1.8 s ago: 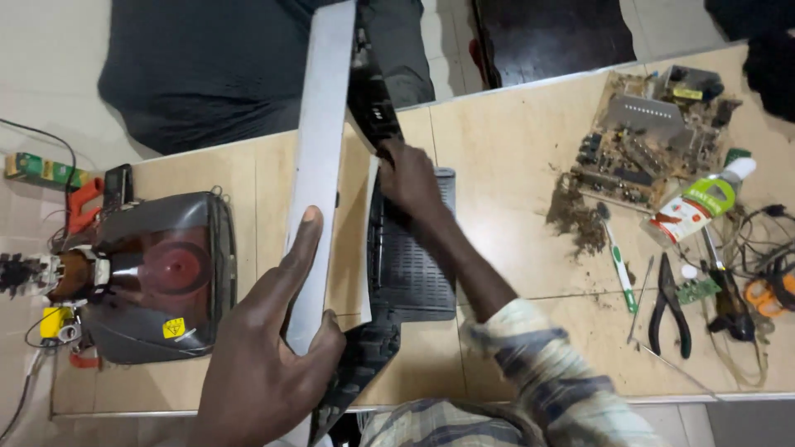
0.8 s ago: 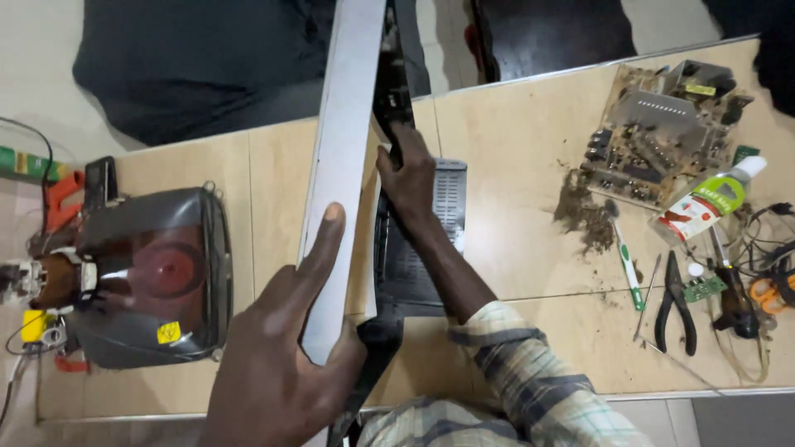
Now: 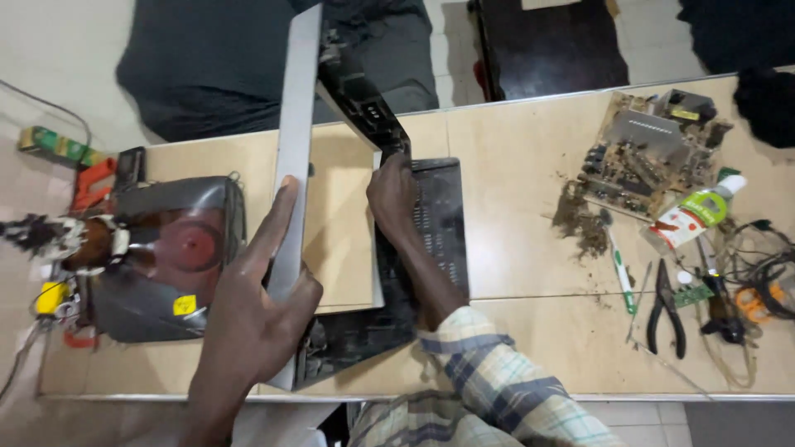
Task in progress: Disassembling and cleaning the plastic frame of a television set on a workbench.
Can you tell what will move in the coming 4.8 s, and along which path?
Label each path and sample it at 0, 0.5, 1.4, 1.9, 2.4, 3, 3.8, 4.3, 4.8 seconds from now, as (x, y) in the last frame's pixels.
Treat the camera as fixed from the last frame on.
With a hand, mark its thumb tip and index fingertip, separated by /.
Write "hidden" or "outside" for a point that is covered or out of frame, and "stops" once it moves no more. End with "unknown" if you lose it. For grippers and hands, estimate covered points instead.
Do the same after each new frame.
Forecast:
black and silver plastic TV frame: (354, 223) (333, 254) (343, 256) (333, 250) (337, 252) (346, 258) (345, 248) (335, 256) (334, 249)
small black wiping cloth: (393, 154) (435, 186) (390, 185) (395, 171) (399, 151) (395, 160) (395, 131) (320, 102) (388, 140)
left hand: (305, 280)/(295, 181) (243, 328)/(211, 262) (275, 317)/(249, 280) (390, 180)/(387, 162) (399, 185)/(404, 179) (407, 182)/(396, 169) (405, 146)/(397, 136) (327, 106)/(313, 87) (391, 149)/(391, 137)
right hand: (380, 171)/(398, 162) (456, 185)/(444, 189) (395, 192)/(395, 168) (403, 208)/(422, 169) (420, 216)/(423, 204) (423, 216)/(425, 205) (421, 220)/(426, 204) (408, 220)/(410, 209) (415, 218)/(420, 210)

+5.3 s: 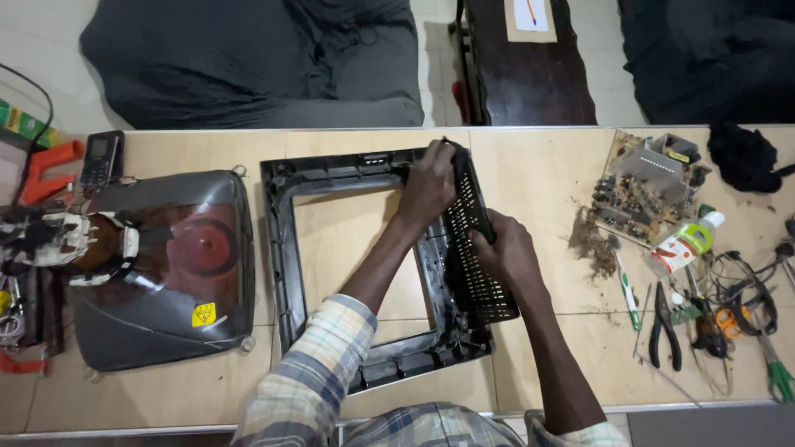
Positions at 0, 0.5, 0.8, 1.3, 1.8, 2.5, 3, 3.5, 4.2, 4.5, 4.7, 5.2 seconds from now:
black and silver plastic TV frame: (383, 261) (384, 262) (382, 267) (383, 270) (381, 271) (380, 269) (384, 262) (378, 261) (448, 238) (486, 235) (552, 239) (518, 227)
small black wiping cloth: (455, 151) (437, 160) (437, 165) (444, 151) (437, 172) (448, 205) (461, 162) (449, 213) (530, 246) (530, 246) (491, 218) (504, 190)
left hand: (451, 164)/(460, 153) (441, 192)/(447, 174) (436, 194)/(434, 183) (441, 172)/(449, 160) (436, 189)/(440, 167) (459, 202)/(461, 190) (457, 166)/(458, 160) (453, 229)/(460, 218) (435, 243)/(395, 186) (569, 229)/(482, 163) (608, 219)/(510, 160) (559, 204)/(489, 155)
right hand: (471, 237)/(474, 230) (474, 236)/(476, 231) (468, 238)/(469, 233) (468, 238)/(471, 233) (466, 240)/(468, 235) (467, 243)/(473, 226) (472, 244)/(474, 229) (482, 251)/(478, 240) (512, 254)/(516, 243) (510, 251)/(535, 220) (476, 223)/(485, 195) (501, 204)/(491, 197)

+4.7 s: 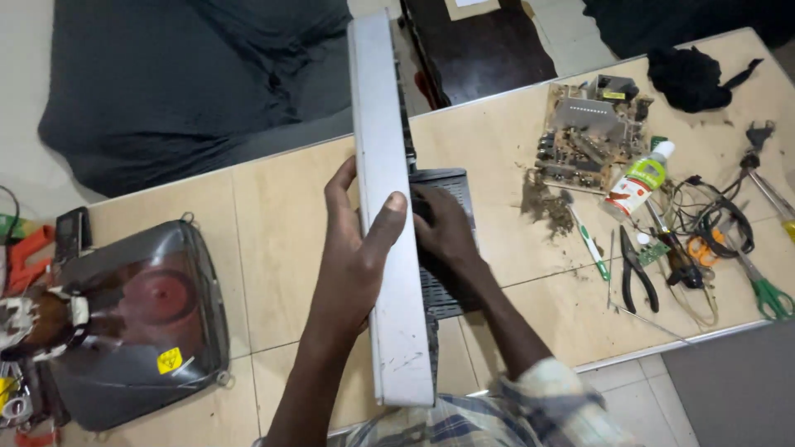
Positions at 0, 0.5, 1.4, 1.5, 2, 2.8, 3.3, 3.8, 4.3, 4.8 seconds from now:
black and silver plastic TV frame: (402, 223) (381, 215) (415, 211) (419, 211) (387, 205) (389, 207) (397, 212) (395, 223) (402, 233) (396, 241)
small black wiping cloth: (420, 206) (432, 176) (443, 177) (472, 175) (439, 188) (456, 188) (434, 184) (469, 229) (439, 297) (409, 305)
left hand: (404, 198)/(354, 157) (364, 194)/(337, 157) (420, 187)/(370, 157) (427, 184)/(377, 153) (402, 189)/(330, 124) (403, 199)/(362, 116) (406, 201)/(367, 116) (410, 201)/(372, 116) (421, 209)/(384, 125) (412, 210)/(381, 121)
right hand: (406, 215)/(409, 185) (432, 190)/(422, 185) (456, 205)/(441, 186) (466, 198)/(460, 178) (444, 181)/(436, 175) (457, 188)/(452, 186) (431, 183)/(425, 174) (463, 208)/(462, 203) (441, 296)/(443, 304) (413, 310)/(410, 297)

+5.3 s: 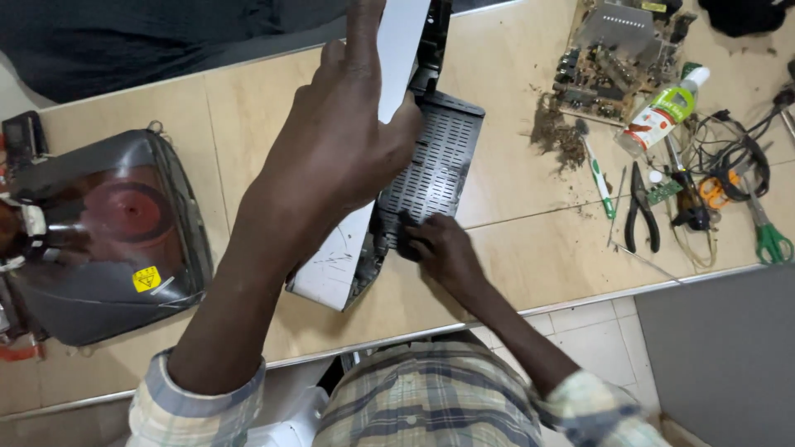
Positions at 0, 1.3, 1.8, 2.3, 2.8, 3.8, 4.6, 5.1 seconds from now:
black and silver plastic TV frame: (397, 143) (395, 143) (392, 149) (396, 148) (397, 148) (388, 147) (381, 143) (383, 141)
small black wiping cloth: (409, 238) (399, 235) (414, 251) (392, 261) (392, 248) (385, 248) (386, 250) (387, 241)
right hand: (413, 243)/(406, 230) (400, 239)/(391, 234) (427, 259)/(416, 241) (415, 278)/(388, 264) (396, 248)/(397, 247) (384, 243)/(384, 256) (374, 244)/(382, 237) (373, 239)/(381, 220)

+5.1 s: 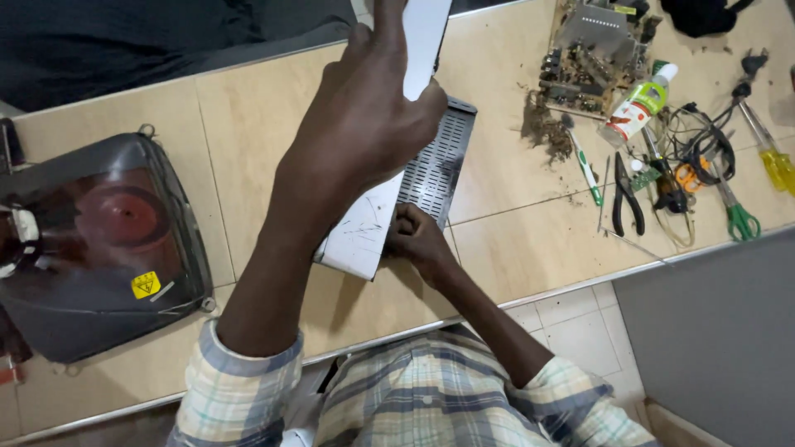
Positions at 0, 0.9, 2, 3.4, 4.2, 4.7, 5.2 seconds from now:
black and silver plastic TV frame: (407, 130) (405, 128) (392, 127) (395, 78) (397, 69) (402, 81) (399, 80)
small black wiping cloth: (393, 238) hidden hidden (400, 195) (416, 148) (456, 131) (455, 201)
left hand: (438, 88)/outside (430, 93)/outside (424, 87)/outside (433, 3)/outside outside outside outside
right hand: (379, 237)/(385, 219) (377, 235)/(373, 219) (386, 196)/(389, 195) (393, 175)/(412, 194) (406, 145)/(424, 145) (475, 142)/(447, 124) (454, 202)/(466, 202)

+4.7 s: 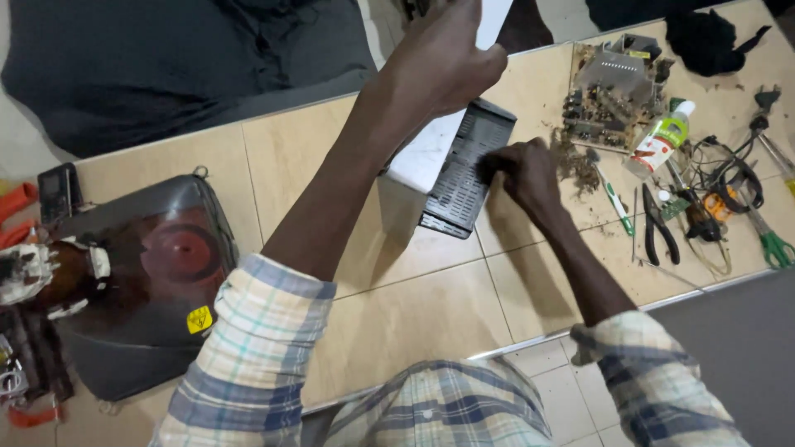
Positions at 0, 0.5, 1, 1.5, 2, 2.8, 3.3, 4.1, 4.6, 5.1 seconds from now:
black and silver plastic TV frame: (452, 122) (451, 121) (403, 144) (385, 155) (369, 152) (377, 167) (372, 174) (385, 177) (391, 163) (397, 158)
small black wiping cloth: (489, 165) (488, 231) (523, 185) (464, 165) (406, 216) (419, 253) (402, 277) (416, 264) (384, 223) (362, 246)
left hand: (498, 49)/(476, 31) (499, 48)/outside (383, 76)/outside (351, 59)/outside (286, 87)/(289, 29) (280, 129)/(283, 80) (277, 162)/(274, 119) (291, 176)/(282, 136) (302, 173)/(290, 144) (309, 179)/(295, 148)
right hand: (508, 175)/(481, 159) (487, 233)/(498, 232) (514, 185)/(535, 178) (452, 169)/(454, 156) (423, 224)/(401, 223) (420, 248)/(415, 258) (414, 273)/(403, 276) (425, 282)/(417, 271) (384, 221)/(388, 207) (348, 283)/(357, 264)

